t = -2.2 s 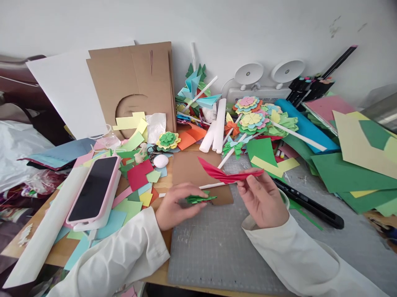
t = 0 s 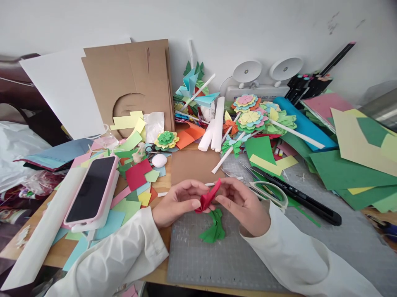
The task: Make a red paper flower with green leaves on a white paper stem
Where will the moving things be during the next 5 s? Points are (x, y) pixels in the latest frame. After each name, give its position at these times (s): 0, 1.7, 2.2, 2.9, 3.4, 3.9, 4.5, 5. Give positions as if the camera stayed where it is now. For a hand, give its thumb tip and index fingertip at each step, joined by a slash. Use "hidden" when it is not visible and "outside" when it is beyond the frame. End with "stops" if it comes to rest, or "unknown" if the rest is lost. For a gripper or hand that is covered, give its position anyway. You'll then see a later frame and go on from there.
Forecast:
red pleated paper piece: (207, 200) (216, 264) (218, 261) (216, 255) (213, 255) (212, 252) stops
blue hot glue gun: (390, 229) hidden hidden (270, 206) (260, 208) (259, 208) (258, 206) (263, 205)
left hand: (201, 204)/(208, 191) (214, 272)/(229, 246) (214, 270)/(226, 241) (215, 263)/(226, 239) (218, 267)/(224, 238) (218, 262)/(223, 234) stops

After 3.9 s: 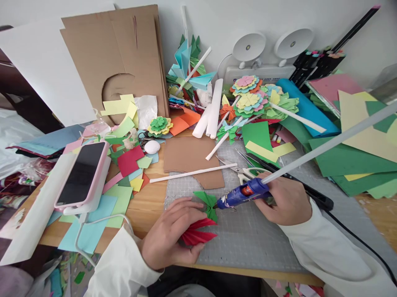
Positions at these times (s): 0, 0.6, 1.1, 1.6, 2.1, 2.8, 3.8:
right hand: (260, 188)/(251, 184) (259, 188)/(252, 183) (257, 188)/(259, 183) (256, 190)/(253, 186) (260, 188)/(255, 182) (251, 193)/(251, 186) (256, 190)/(251, 190)

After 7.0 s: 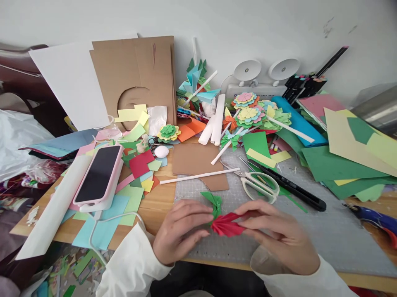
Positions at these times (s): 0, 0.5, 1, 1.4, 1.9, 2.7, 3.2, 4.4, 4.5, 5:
red pleated paper piece: (228, 225) (232, 208) (230, 208) (228, 207) (228, 207) (225, 208) stops
green pleated paper piece: (213, 203) (214, 210) stops
left hand: (207, 234)/(215, 218) (209, 224)/(217, 211) (209, 222)/(216, 211) (209, 224)/(218, 210) (211, 227)/(219, 214) (211, 227)/(218, 214) (211, 227)/(219, 215) (209, 225)/(218, 217) stops
right hand: (248, 227)/(241, 229) (254, 216)/(242, 215) (251, 214)/(238, 214) (248, 213)/(237, 213) (247, 210)/(234, 209) (228, 203)/(222, 205) (226, 203)/(221, 206) (228, 203)/(223, 204) (227, 203)/(222, 206) (225, 201)/(222, 208)

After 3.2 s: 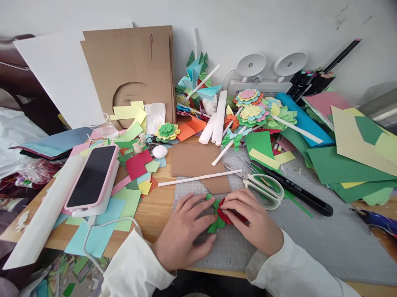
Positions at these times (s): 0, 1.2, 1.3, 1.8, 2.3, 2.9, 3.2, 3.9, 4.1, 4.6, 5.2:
red pleated paper piece: (226, 213) (227, 211) (226, 211) (225, 211) (225, 212) (225, 213) (225, 212) (223, 199) (210, 182) (218, 165) (208, 178)
green pleated paper piece: (215, 214) (216, 213) (215, 213) (215, 213) (216, 214) (217, 214) (216, 213) (212, 218) (196, 199) (207, 179) (208, 191)
left hand: (212, 233)/(220, 221) (210, 231)/(220, 222) (210, 230)/(220, 220) (210, 230)/(220, 222) (210, 231)/(221, 221) (211, 230)/(222, 220) (212, 230)/(222, 220) (204, 220)/(216, 215) (174, 189)/(185, 194) (192, 170)/(202, 176) (206, 189)/(207, 186)
right hand: (228, 208)/(223, 211) (230, 208)/(225, 209) (229, 208)/(224, 210) (227, 206)/(223, 213) (226, 207)/(222, 211) (227, 206)/(222, 210) (226, 206)/(222, 211) (307, 216)/(309, 209) (282, 210)/(271, 208) (219, 175)/(216, 180) (222, 185)/(223, 177)

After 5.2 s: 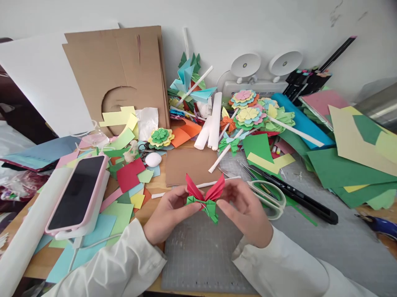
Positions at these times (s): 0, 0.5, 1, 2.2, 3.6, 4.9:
red pleated paper piece: (205, 191) (206, 196) (203, 192) (199, 188) (212, 218) (210, 235)
green pleated paper piece: (205, 207) (196, 208) (206, 209) (203, 204) (212, 194) (206, 210)
left hand: (203, 205)/(204, 200) (207, 212)/(206, 196) (205, 208)/(202, 192) (201, 202)/(199, 189) (194, 199)/(197, 181) (208, 224)/(208, 219)
right hand: (220, 199)/(221, 190) (211, 211)/(207, 204) (227, 199)/(222, 204) (221, 202)/(221, 209) (232, 204)/(227, 211) (218, 212)/(216, 218)

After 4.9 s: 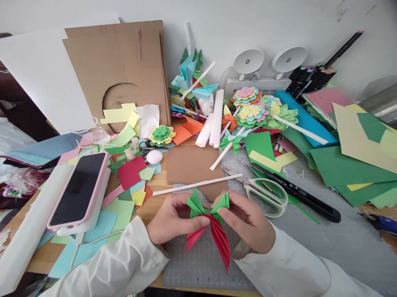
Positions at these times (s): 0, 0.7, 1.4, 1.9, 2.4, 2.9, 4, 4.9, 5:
red pleated paper piece: (212, 232) (214, 229) (209, 233) (207, 230) (206, 229) (211, 230) (214, 191) (209, 198) (208, 195)
green pleated paper piece: (208, 207) (209, 207) (206, 207) (204, 203) (205, 204) (206, 203) (214, 212) (205, 216) (204, 213)
left hand: (210, 221)/(210, 216) (209, 218)/(212, 217) (207, 217)/(210, 221) (205, 212)/(205, 219) (207, 213)/(208, 217) (207, 215)/(203, 217) (188, 182)/(204, 196) (201, 200)/(206, 207) (196, 194)/(201, 201)
right hand: (221, 209)/(218, 215) (219, 220)/(219, 204) (214, 221)/(216, 209) (212, 219)/(215, 218) (211, 219)/(220, 221) (210, 216)/(219, 219) (238, 203)/(232, 212) (213, 217)/(215, 225) (213, 216)/(217, 225)

